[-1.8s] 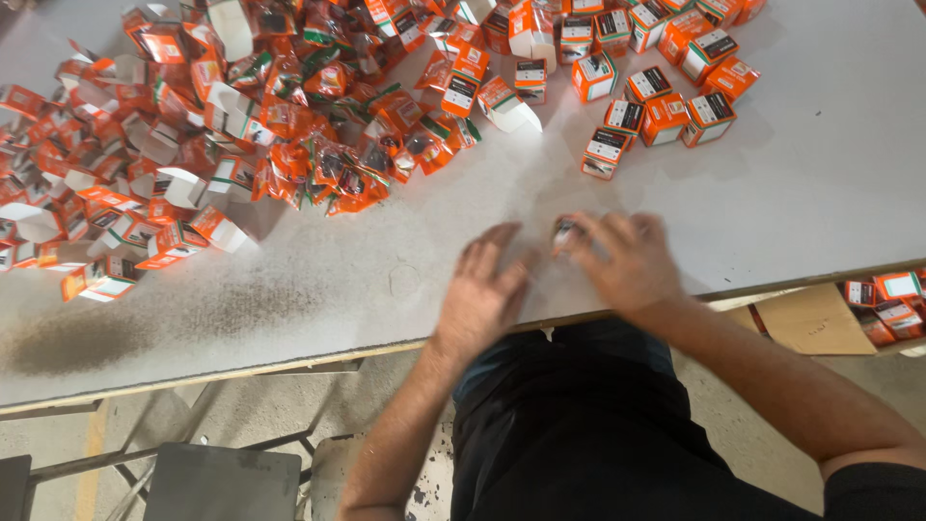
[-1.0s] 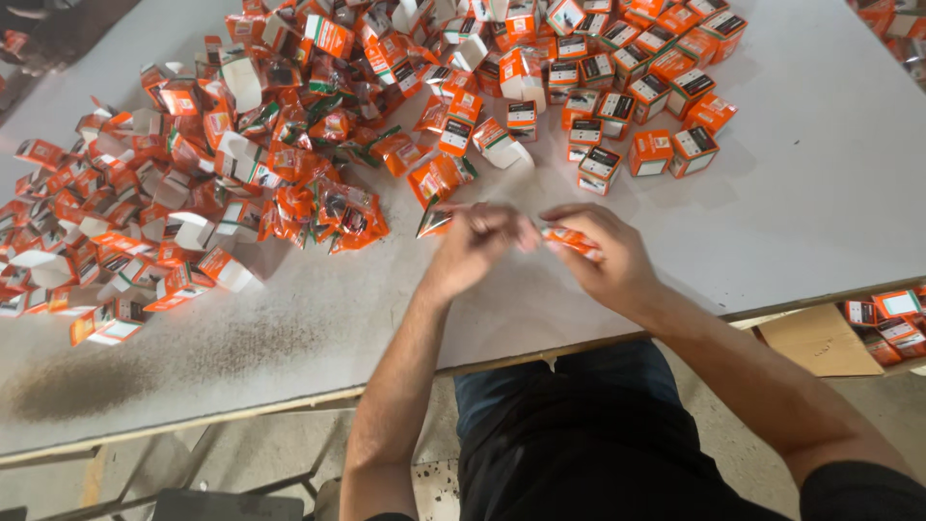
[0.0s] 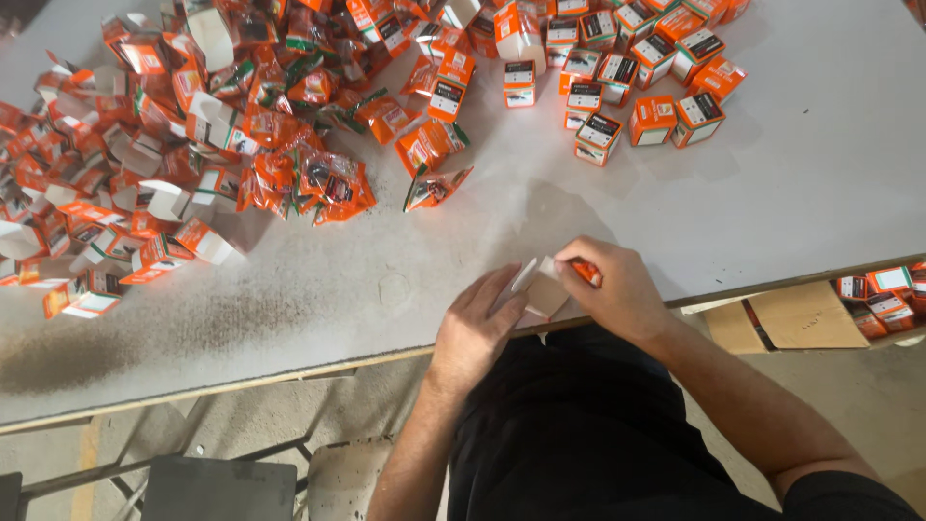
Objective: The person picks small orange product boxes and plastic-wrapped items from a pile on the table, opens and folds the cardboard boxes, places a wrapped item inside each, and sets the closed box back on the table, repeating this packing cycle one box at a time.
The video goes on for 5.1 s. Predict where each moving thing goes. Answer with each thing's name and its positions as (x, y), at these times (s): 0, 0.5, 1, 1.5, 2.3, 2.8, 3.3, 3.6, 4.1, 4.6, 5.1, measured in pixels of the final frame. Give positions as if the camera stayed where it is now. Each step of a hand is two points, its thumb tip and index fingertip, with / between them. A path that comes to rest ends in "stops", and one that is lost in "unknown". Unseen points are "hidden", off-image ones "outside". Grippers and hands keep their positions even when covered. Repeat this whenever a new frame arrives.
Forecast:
orange plastic-wrapped item: (584, 271) (592, 272) (602, 263) (538, 282) (536, 280) (564, 292) (589, 292) (596, 279) (608, 257) (565, 288) (584, 266)
orange box with white flaps: (535, 291) (556, 293) (538, 271) (530, 274) (542, 263) (444, 376) hidden hidden hidden hidden hidden
orange box with black label: (447, 97) (447, 97) (447, 97) (447, 97) (447, 97) (447, 97) (447, 97) (447, 97) (513, 193) (530, 273) (542, 279)
left hand: (518, 316)/(523, 288) (571, 345)/(538, 297) (543, 303)/(526, 253) (543, 304)/(531, 254) (546, 308)/(532, 267) (435, 386)/(430, 386) (447, 403)/(444, 386) (461, 152)/(442, 112) (508, 223)/(506, 157) (506, 307)/(515, 279) (543, 323)/(525, 299)
right hand: (558, 265)/(560, 260) (569, 262)/(574, 256) (592, 295)/(615, 237) (546, 287)/(540, 269) (546, 291)/(541, 273) (566, 291)/(551, 260) (590, 283)/(568, 265) (578, 272)/(591, 276) (605, 223)/(593, 223) (545, 286)/(551, 275) (567, 264)/(561, 243)

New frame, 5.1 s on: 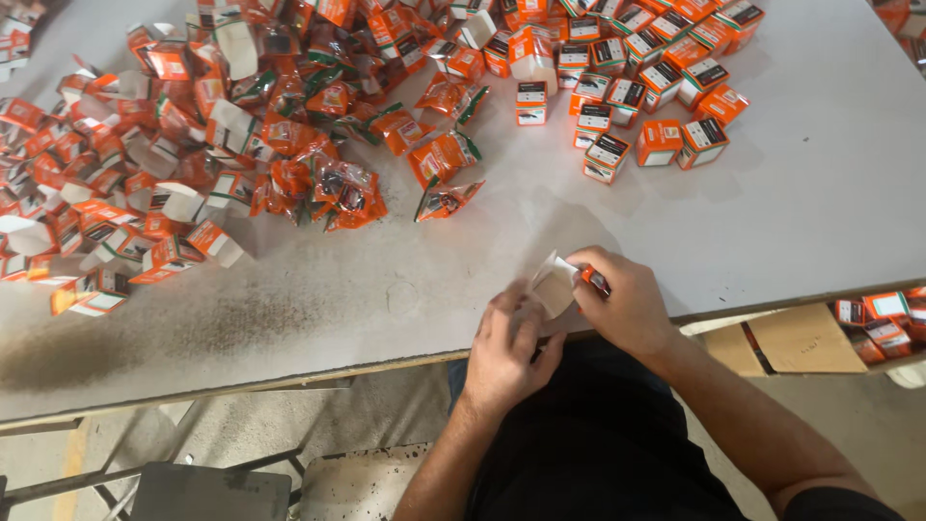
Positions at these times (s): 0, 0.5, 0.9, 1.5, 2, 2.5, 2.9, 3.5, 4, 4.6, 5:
orange plastic-wrapped item: (593, 279) (600, 264) (549, 276) (550, 291) (545, 289) (556, 284) hidden hidden hidden hidden hidden
orange box with black label: (551, 291) (547, 281) (539, 283) (546, 287) (544, 288) (549, 282) (545, 282) (546, 291) (545, 288) (631, 176) (631, 176)
orange plastic-wrapped item: (446, 201) (446, 201) (446, 201) (446, 201) (446, 201) (446, 201) (446, 201) (446, 201) (446, 201) (465, 233) (488, 238)
left hand: (551, 334)/(535, 309) (549, 314)/(533, 258) (550, 318)/(529, 256) (554, 310)/(538, 265) (553, 311)/(525, 274) (551, 306)/(544, 279) (549, 312)/(542, 287) (552, 308)/(521, 290) (541, 314)/(542, 297) (427, 71)/(425, 51) (544, 49)/(558, 37)
right hand: (576, 277)/(571, 256) (593, 290)/(602, 237) (573, 301)/(561, 271) (559, 289)/(556, 272) (562, 298)/(550, 273) (564, 299)/(556, 263) (553, 280)/(548, 268) (555, 305)/(542, 286) (573, 312)/(551, 287) (462, 254)/(457, 220) (503, 271)/(483, 248)

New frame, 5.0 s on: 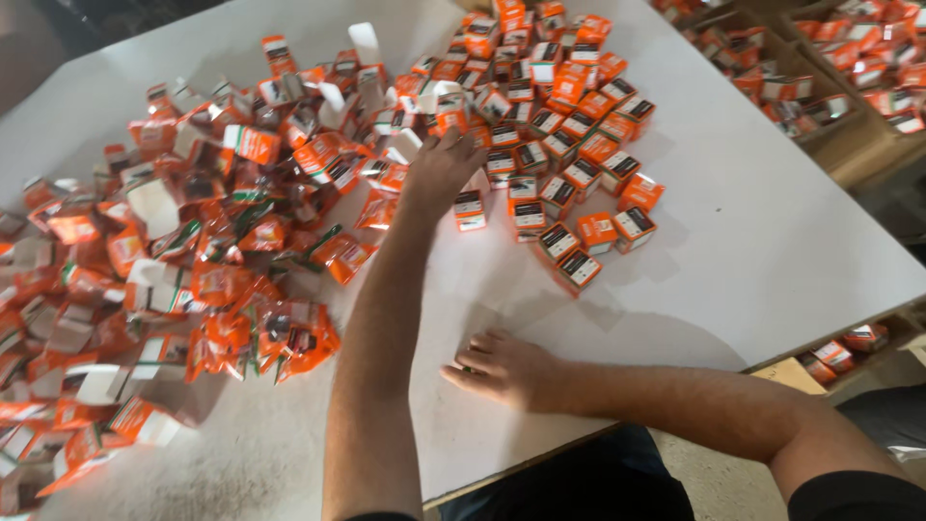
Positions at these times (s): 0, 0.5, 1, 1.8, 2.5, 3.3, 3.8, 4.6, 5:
orange plastic-wrapped item: (455, 363) (494, 370) (539, 377) (580, 380) (515, 427) (518, 407) (524, 406) hidden hidden
small orange product box: hidden (410, 140) (501, 385) (512, 389) (504, 389) (512, 385) (520, 382) stops
left hand: (472, 163)/(483, 151) (426, 169)/(425, 159) (490, 398)/(478, 397) (529, 427)/(494, 381) (525, 433)/(498, 386) (532, 431)/(494, 406) (522, 432)/(519, 414) (531, 430)/(499, 420) (524, 434)/(515, 424)
right hand: (476, 390)/(450, 371) (505, 400)/(491, 378) (516, 385)/(523, 352) (584, 410)/(567, 373) (527, 442)/(510, 410) (520, 406)/(516, 391) (549, 422)/(536, 376) (540, 418)/(520, 399) (540, 425)/(527, 410)

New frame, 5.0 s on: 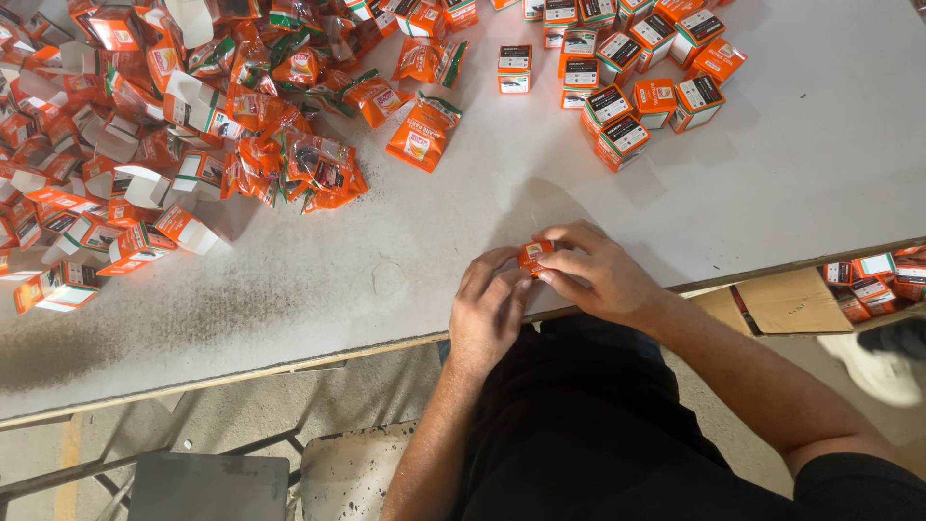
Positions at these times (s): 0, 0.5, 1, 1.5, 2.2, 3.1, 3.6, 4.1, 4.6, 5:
small orange product box: (538, 256) (537, 257) (537, 258) (553, 208) (578, 134) stops
orange plastic packet with green edge: (428, 61) (428, 61) (428, 61) (428, 61) (432, 122) (562, 254) (547, 252) (588, 247) (528, 261) (529, 257)
small orange product box: hidden hidden hidden hidden hidden (530, 278) (530, 274) (526, 255) (518, 250) (518, 260)
left hand: (531, 283)/(524, 269) (533, 284)/(528, 269) (533, 292)/(534, 272) (370, 102)/(366, 74) (359, 8)/outside (514, 305)/(520, 287) (543, 324)/(510, 290) (529, 292)/(509, 239) stops
right hand: (548, 279)/(539, 261) (548, 278)/(538, 261) (554, 289)/(541, 270) (490, 120)/(480, 100) (445, 126)/(425, 102) (545, 260)/(535, 241) (541, 257)/(538, 241) (582, 276)/(595, 223) (546, 284)/(531, 251) (528, 264)/(527, 224)

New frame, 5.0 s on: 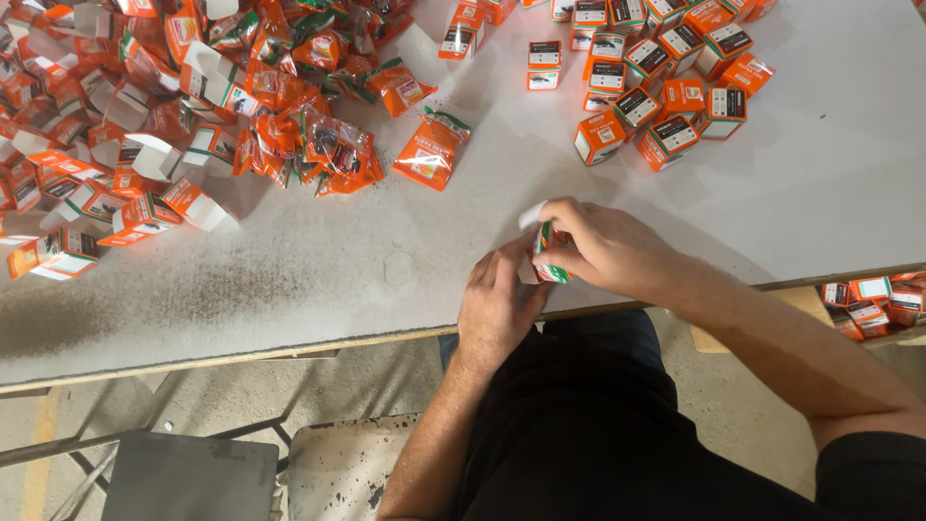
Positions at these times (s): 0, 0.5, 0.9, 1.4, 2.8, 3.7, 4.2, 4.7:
small orange product box: (535, 258) (538, 252) (539, 254) (549, 251) (619, 128) hidden hidden hidden
left hand: (549, 287)/(527, 239) (546, 289)/(532, 249) (544, 286)/(513, 249) (549, 280)/(547, 256) (593, 154)/(585, 30) outside outside outside
right hand: (546, 263)/(548, 222) (547, 267)/(554, 251) (546, 265)/(538, 245) (564, 287)/(560, 256) (600, 155)/(628, 76) outside outside outside

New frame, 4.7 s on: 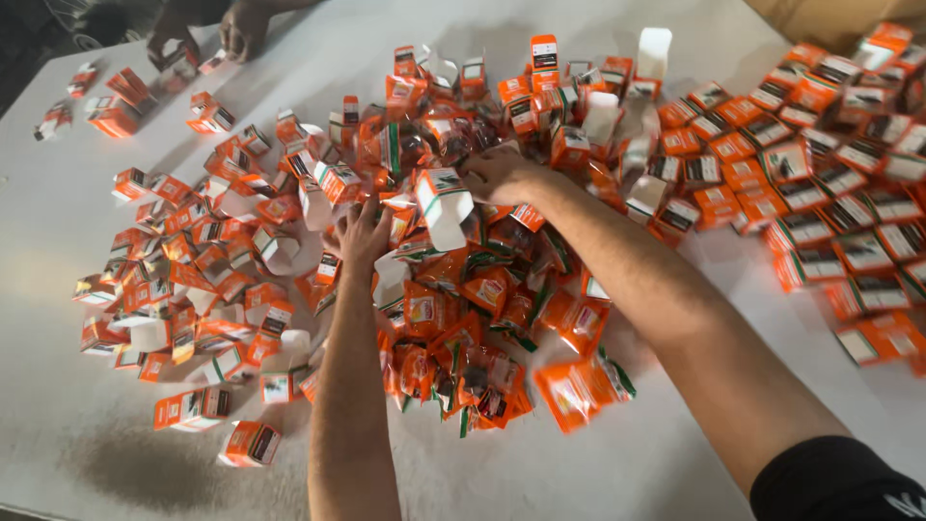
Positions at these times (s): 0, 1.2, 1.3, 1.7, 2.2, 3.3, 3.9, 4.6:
orange plastic pouch with green edge: (582, 391) (582, 391) (582, 391) (636, 493) outside outside outside outside
left hand: (397, 198)/(382, 185) outside outside outside outside outside outside outside
right hand: (457, 183)/(455, 172) outside outside outside outside outside outside outside

